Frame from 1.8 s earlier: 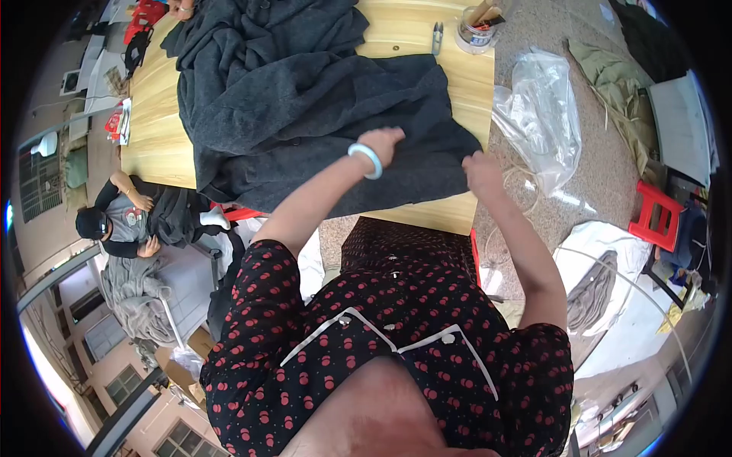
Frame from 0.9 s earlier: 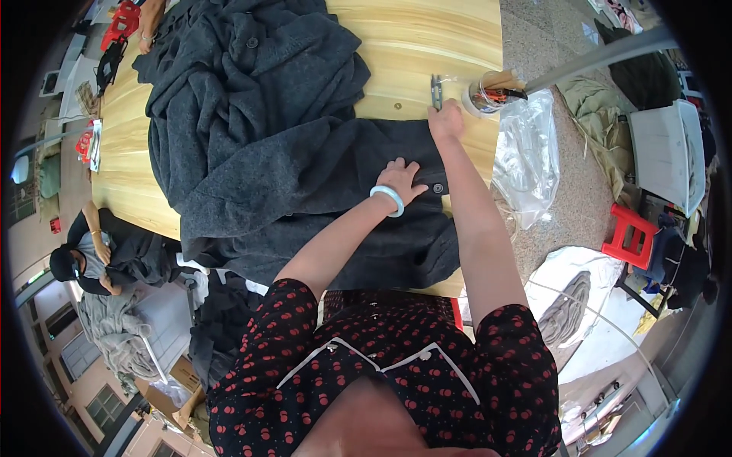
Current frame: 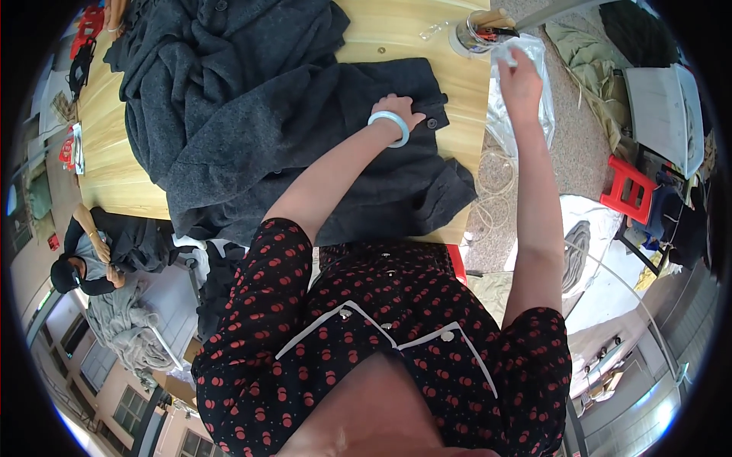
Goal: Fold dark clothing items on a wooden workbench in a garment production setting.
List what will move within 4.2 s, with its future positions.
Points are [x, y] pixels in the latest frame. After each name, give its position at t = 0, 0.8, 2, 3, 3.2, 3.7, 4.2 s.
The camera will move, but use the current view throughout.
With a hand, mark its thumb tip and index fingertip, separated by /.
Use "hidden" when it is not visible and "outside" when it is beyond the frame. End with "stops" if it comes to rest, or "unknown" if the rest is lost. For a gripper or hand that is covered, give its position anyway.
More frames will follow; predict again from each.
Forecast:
dark gray buttoned cardigan: [315, 154] [309, 164] [306, 177] [304, 177] [304, 178] [304, 183] [303, 196]
left hand: [423, 117]/[408, 108] [426, 128]/[426, 115] [430, 136]/[421, 129] [445, 161]/[430, 148] [440, 157]/[431, 150] [434, 173]/[433, 163] [430, 181]/[432, 168]
right hand: [499, 58]/[505, 50] [451, 180]/[445, 175] [450, 158]/[444, 152] [451, 153]/[451, 145] [451, 156]/[453, 153] [456, 170]/[452, 161] [445, 175]/[438, 158]

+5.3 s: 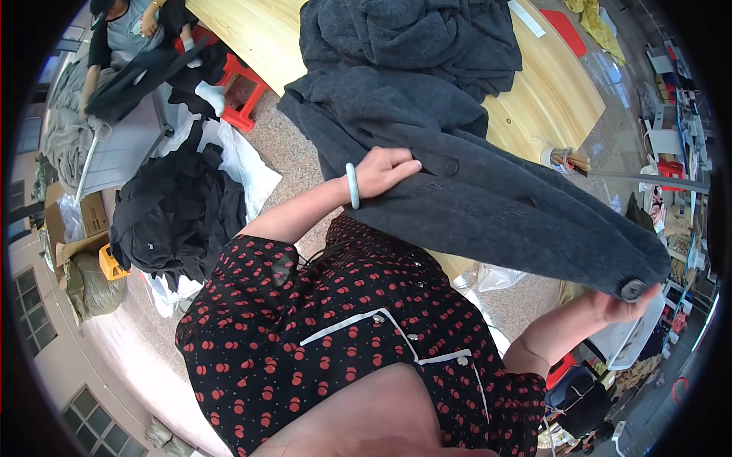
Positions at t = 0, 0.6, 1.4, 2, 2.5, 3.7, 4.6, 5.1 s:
dark gray buttoned cardigan: [440, 177] [446, 150] [409, 150] [417, 144] [418, 141] [411, 137] [411, 139] [403, 153]
left hand: [417, 166]/[405, 171] [317, 83]/[335, 55] [456, 168]/[464, 148] [453, 190]/[455, 181] [469, 179]/[466, 177] [460, 190]/[463, 178] [464, 191]/[475, 182] [446, 166]/[449, 150]
right hand: [655, 298]/[657, 257] [639, 315]/[641, 294] [458, 196]/[468, 186] [457, 208]/[459, 209] [468, 192]/[470, 189] [464, 198]/[471, 194] [473, 203]/[473, 198] [476, 196]/[479, 194]

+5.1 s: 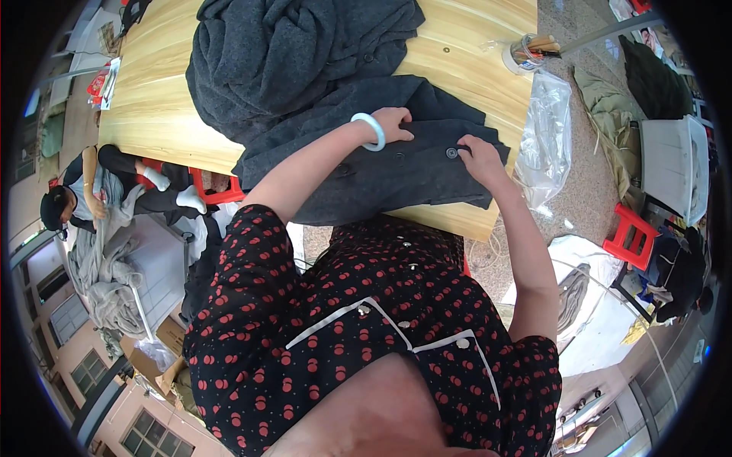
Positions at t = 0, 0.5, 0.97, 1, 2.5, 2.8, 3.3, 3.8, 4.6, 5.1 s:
dark gray buttoned cardigan: [366, 154] [354, 162] [341, 154] [340, 155] [337, 162] [335, 172] [333, 169] [322, 169] [322, 167] [323, 162]
left hand: [413, 139]/[408, 119] [399, 164]/[392, 147] [405, 156]/[398, 144] [406, 155]/[398, 145] [405, 166]/[411, 143] [385, 158]/[384, 133] [351, 192]/[347, 162] [354, 185]/[354, 170] [349, 168]/[348, 163] [356, 190]/[345, 177]
right hand: [460, 150]/[462, 144] [409, 182]/[414, 170] [413, 165]/[411, 160] [413, 164]/[411, 159] [421, 168]/[419, 163] [419, 152]/[421, 149] [374, 196]/[387, 186] [365, 198]/[369, 188] [356, 181]/[353, 176] [363, 179]/[370, 177]

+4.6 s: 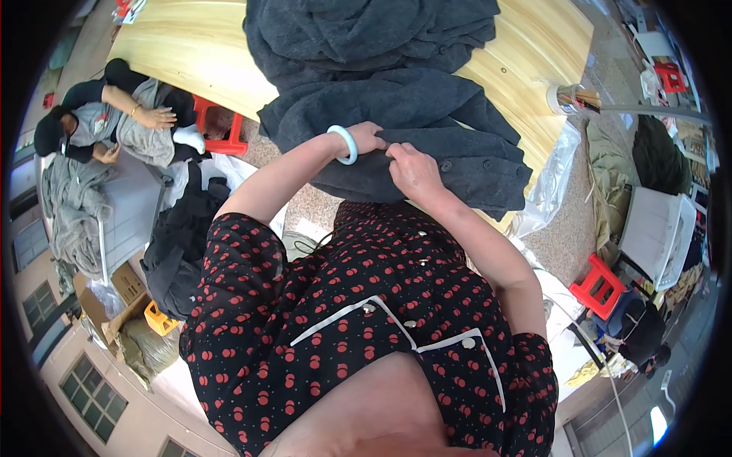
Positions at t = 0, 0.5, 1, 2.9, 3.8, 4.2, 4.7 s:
dark gray buttoned cardigan: [395, 131] [395, 128] [387, 134] [180, 265] [165, 254] stops
dark gray buttoned cardigan: [355, 31] [355, 31] [355, 31] [355, 31] outside [362, 36] [362, 35]
left hand: [389, 145]/[384, 141] [392, 169]/[379, 154] [387, 165]/[384, 154] [209, 256]/[213, 259] [292, 156]/[299, 156] [289, 72]/[331, 69] [269, 75]/[296, 71]
right hand: [396, 159]/[394, 154] [401, 161]/[408, 161] [409, 165]/[413, 164] [300, 187]/[299, 166] outside [373, 159]/[370, 153] [420, 13]/[429, 12]

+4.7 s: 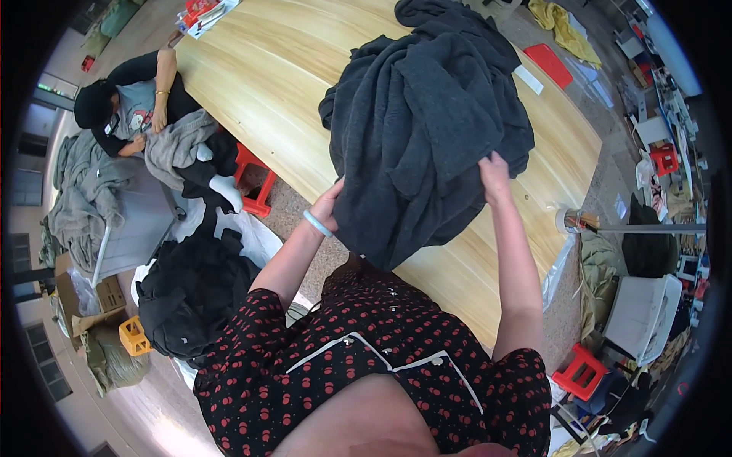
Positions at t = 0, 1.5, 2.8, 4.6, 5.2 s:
dark gray buttoned cardigan: [417, 149] [383, 219] [409, 152] [534, 253] [430, 205]
left hand: [344, 174]/[366, 176] [258, 190]/[277, 177] [396, 179]/[383, 148] unknown
right hand: [479, 150]/[481, 146] [414, 207]/[421, 199] [494, 179]/[480, 168] [640, 285]/[651, 278] [405, 218]/[410, 197]

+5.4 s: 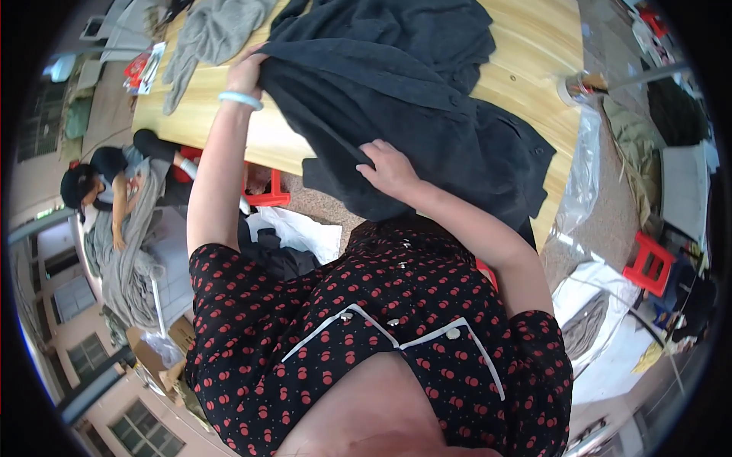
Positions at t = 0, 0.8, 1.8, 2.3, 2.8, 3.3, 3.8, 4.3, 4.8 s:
dark gray buttoned cardigan: [412, 131] [419, 135] [441, 153] [483, 144] [456, 143] [446, 140] [448, 146] [439, 138] [428, 139]
left hand: [265, 50]/[269, 42] [263, 58]/[266, 58] [518, 159]/[515, 144] [577, 143]/[569, 146] [561, 145]/[556, 149] [568, 150]/[555, 148] [562, 157]/[547, 153] [553, 159]/[547, 152] [554, 160]/[551, 158]
right hand: [363, 167]/[365, 150] [531, 186]/[531, 179] [539, 216]/[542, 215] [572, 173]/[571, 164] [571, 162]/[572, 152] [576, 172]/[574, 164] [571, 169]/[572, 155] [566, 160]/[569, 156] [571, 163]/[568, 157]

